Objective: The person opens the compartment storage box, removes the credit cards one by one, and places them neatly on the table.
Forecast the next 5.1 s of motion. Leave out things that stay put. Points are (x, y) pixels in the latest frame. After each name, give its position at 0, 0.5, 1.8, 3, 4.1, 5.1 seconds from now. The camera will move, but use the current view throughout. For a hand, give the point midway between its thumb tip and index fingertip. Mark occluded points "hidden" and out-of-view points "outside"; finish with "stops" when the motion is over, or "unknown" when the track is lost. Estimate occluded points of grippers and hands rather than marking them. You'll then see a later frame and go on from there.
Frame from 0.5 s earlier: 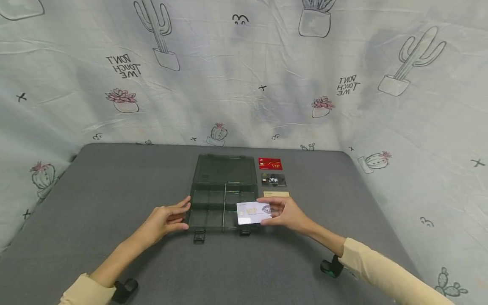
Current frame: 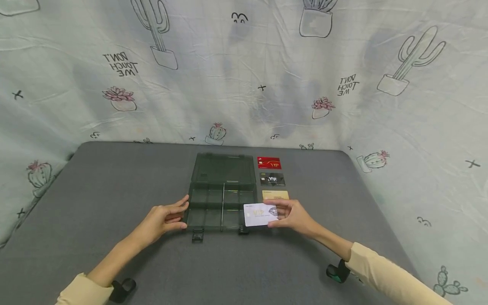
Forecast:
white VIP card: (261, 214) (275, 216) (281, 222) (281, 220) (280, 220) hidden
right hand: (264, 216) (278, 219) (285, 225) stops

